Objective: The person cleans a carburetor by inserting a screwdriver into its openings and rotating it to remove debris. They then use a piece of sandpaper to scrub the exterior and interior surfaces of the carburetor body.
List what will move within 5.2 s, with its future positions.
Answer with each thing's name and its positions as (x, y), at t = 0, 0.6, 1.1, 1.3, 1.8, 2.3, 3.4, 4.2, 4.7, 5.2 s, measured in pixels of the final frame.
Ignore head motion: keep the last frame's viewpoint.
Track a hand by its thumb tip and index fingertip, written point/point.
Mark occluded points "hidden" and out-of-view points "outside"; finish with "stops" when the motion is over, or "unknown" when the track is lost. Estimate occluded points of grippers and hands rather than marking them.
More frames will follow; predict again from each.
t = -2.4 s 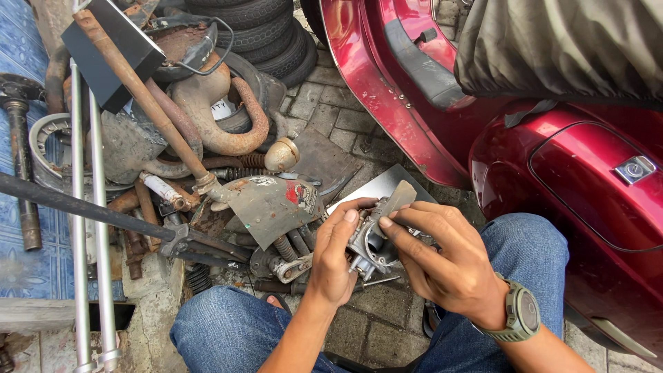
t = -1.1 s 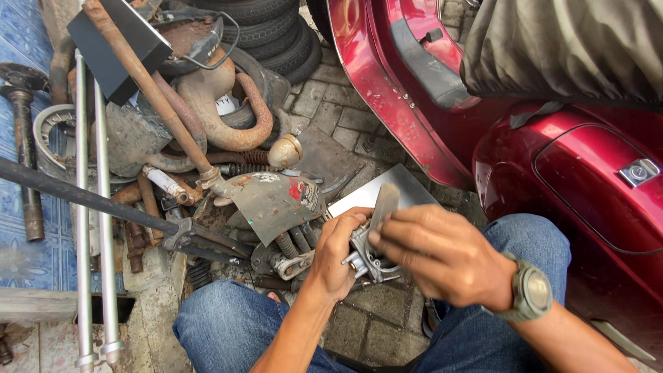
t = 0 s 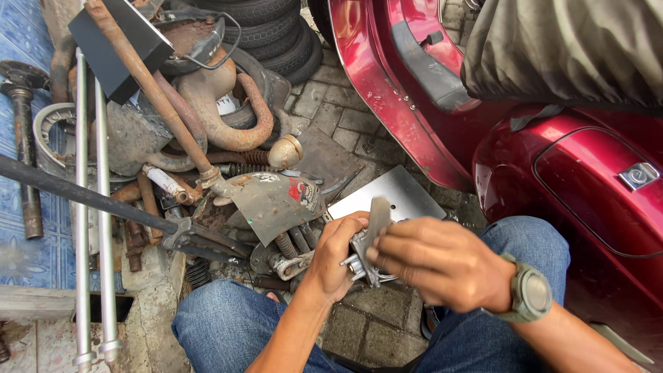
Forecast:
silver metal carburetor body: (364, 256) (363, 256) (365, 252) (375, 255) (376, 248) (373, 235) (373, 226) (369, 221) stops
folded gray sandpaper piece: (377, 221) (381, 220) (380, 222) (395, 197) (415, 200) (437, 218) (428, 220) (414, 205) (400, 216) (398, 218)
left hand: (366, 217)/(366, 236) (366, 223)/(378, 234) (364, 220)/(383, 227) (362, 222)/(386, 221) (359, 219)/(383, 214) (346, 203)/(373, 205) (346, 204)/(365, 200) (343, 207)/(353, 195) (346, 212)/(351, 195) (347, 215)/(348, 198)
right hand: (418, 296)/(372, 255) (415, 299)/(373, 259) (412, 293)/(372, 262) (422, 252)/(391, 226) (431, 225)/(411, 217) (452, 220)/(442, 213) (417, 228)/(421, 209) (427, 204)/(414, 193) (393, 225)/(395, 221) (385, 218)/(389, 213)

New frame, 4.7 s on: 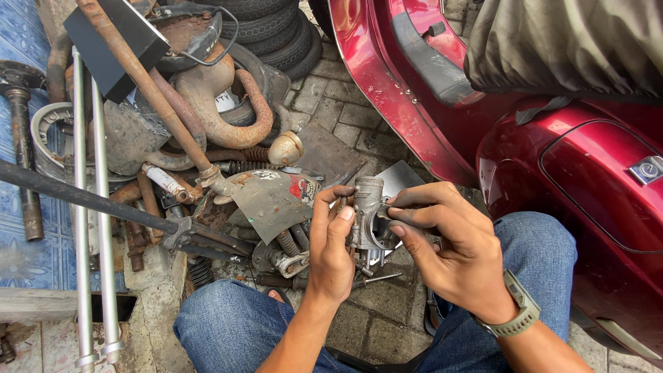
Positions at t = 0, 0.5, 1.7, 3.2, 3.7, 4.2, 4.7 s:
silver metal carburetor body: (368, 220) (367, 222) (373, 225) (365, 238) stops
folded gray sandpaper piece: (403, 217) (401, 218) (400, 210) (390, 198) stops
left hand: (347, 212)/(352, 194) (347, 214)/(349, 197) (357, 214)/(353, 177) (358, 207)/(372, 208) stops
right hand: (395, 226)/(397, 221) (387, 218)/(391, 214) (402, 228)/(391, 213) (390, 246)/(372, 228) (385, 249)/(370, 231) (385, 248)/(370, 230) (387, 243)/(373, 228)

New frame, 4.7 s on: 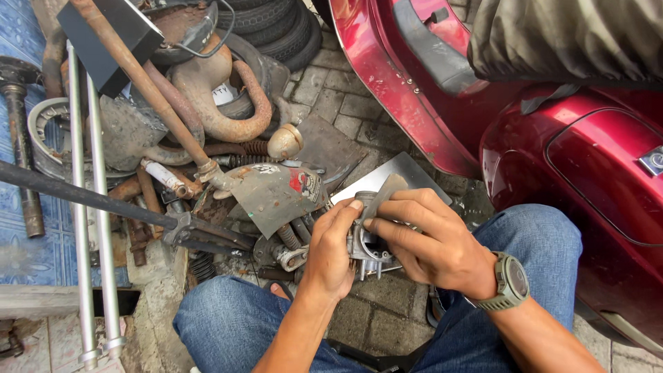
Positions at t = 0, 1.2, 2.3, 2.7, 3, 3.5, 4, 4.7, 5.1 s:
silver metal carburetor body: (366, 235) (364, 234) (363, 229) (363, 226) stops
folded gray sandpaper piece: (385, 195) (386, 203) (390, 193) (391, 198) (399, 190) (399, 197) (398, 201) (441, 200) (432, 211)
left hand: (359, 203)/(371, 206) (359, 203)/(369, 210) (350, 201)/(358, 198) (352, 201)/(364, 194) (346, 203)/(358, 189) (341, 204)/(352, 189) (341, 205)/(347, 187) (331, 205)/(342, 183) (335, 208)/(342, 180)
right hand: (385, 240)/(370, 224) (386, 259)/(365, 237) (391, 243)/(371, 223) (393, 244)/(375, 226) (395, 233)/(381, 219) (387, 235)/(378, 223) (386, 240)/(376, 227) (437, 200)/(431, 197) (428, 212)/(421, 206)

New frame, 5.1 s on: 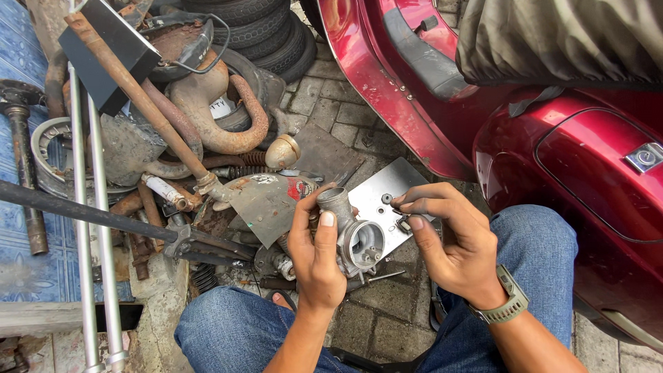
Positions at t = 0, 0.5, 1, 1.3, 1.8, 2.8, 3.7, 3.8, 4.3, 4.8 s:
folded gray sandpaper piece: (417, 217) (411, 233) (420, 230) (426, 228) (412, 253) (418, 244) (392, 254) (394, 254) (397, 254) (380, 246)
left hand: (324, 216)/(331, 189) (325, 210)/(325, 188) (326, 212)/(322, 188) (326, 224)/(320, 187) (328, 241)/(321, 197) (334, 238)/(321, 195) (346, 256)/(318, 217) (353, 265)/(324, 222) (353, 264)/(324, 222) (349, 244)/(320, 207)
right hand: (413, 218)/(408, 212) (408, 241)/(374, 225) (400, 244)/(371, 242) (421, 227)/(410, 219) (403, 264)/(403, 241) (409, 252)/(408, 239) (390, 271)/(401, 270) (390, 266)/(407, 270) (394, 260)/(408, 267) (388, 264)/(380, 258)

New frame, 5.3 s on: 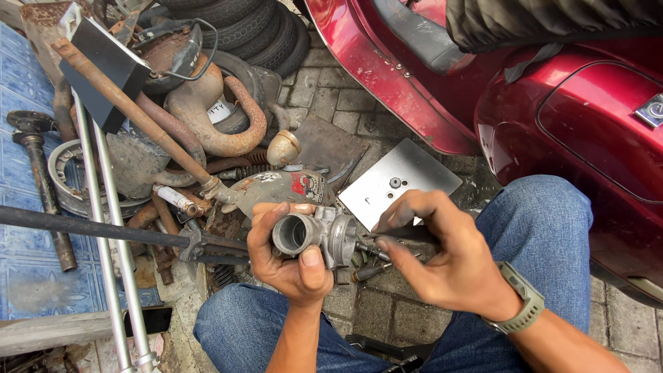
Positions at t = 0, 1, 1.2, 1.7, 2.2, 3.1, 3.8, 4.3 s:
folded gray sandpaper piece: (402, 234) (404, 233) (384, 245) (405, 211) (385, 246) (386, 248) (398, 219) (378, 234)
left hand: (310, 249)/(284, 211) (317, 252)/(293, 212) (322, 252)/(297, 212) (317, 251)/(293, 210) (319, 254)/(294, 214) (323, 254)/(300, 211) (303, 231)/(285, 195) (318, 238)/(294, 200)
right hand: (381, 242)/(399, 224) (388, 240)/(423, 238) (377, 253)/(403, 255) (386, 225)/(427, 210) (378, 251)/(403, 259) (380, 253)/(407, 257) (392, 224)/(410, 238) (372, 238)/(374, 231)

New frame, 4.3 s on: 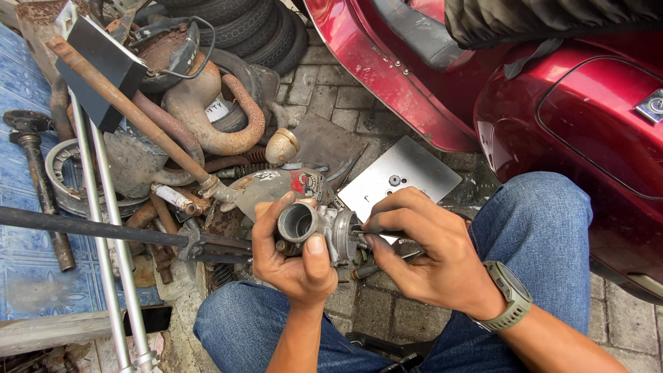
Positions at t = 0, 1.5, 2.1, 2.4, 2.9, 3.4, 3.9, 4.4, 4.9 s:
silver metal carburetor body: (317, 230) (315, 230) (313, 229) (319, 230) (330, 233) (326, 233) (324, 229) (314, 223) (319, 219)
folded gray sandpaper piece: (376, 232) (381, 235) (398, 225) (379, 235) (386, 230) (403, 236) (363, 234) (355, 229) (356, 222)
left hand: (315, 237)/(291, 198) (309, 237)/(290, 194) (309, 236)/(290, 193) (314, 238)/(295, 197) (333, 244)/(316, 202) (321, 244)/(303, 201) (321, 240)/(299, 197) (310, 222)/(287, 190) (320, 218)/(298, 187)
right hand: (370, 236)/(372, 230) (379, 235)/(396, 245) (408, 226)/(423, 239) (382, 235)/(397, 246) (391, 235)/(388, 238) (395, 239)/(427, 245) (371, 251)/(362, 235) (368, 254)/(356, 239) (364, 242)/(357, 237)

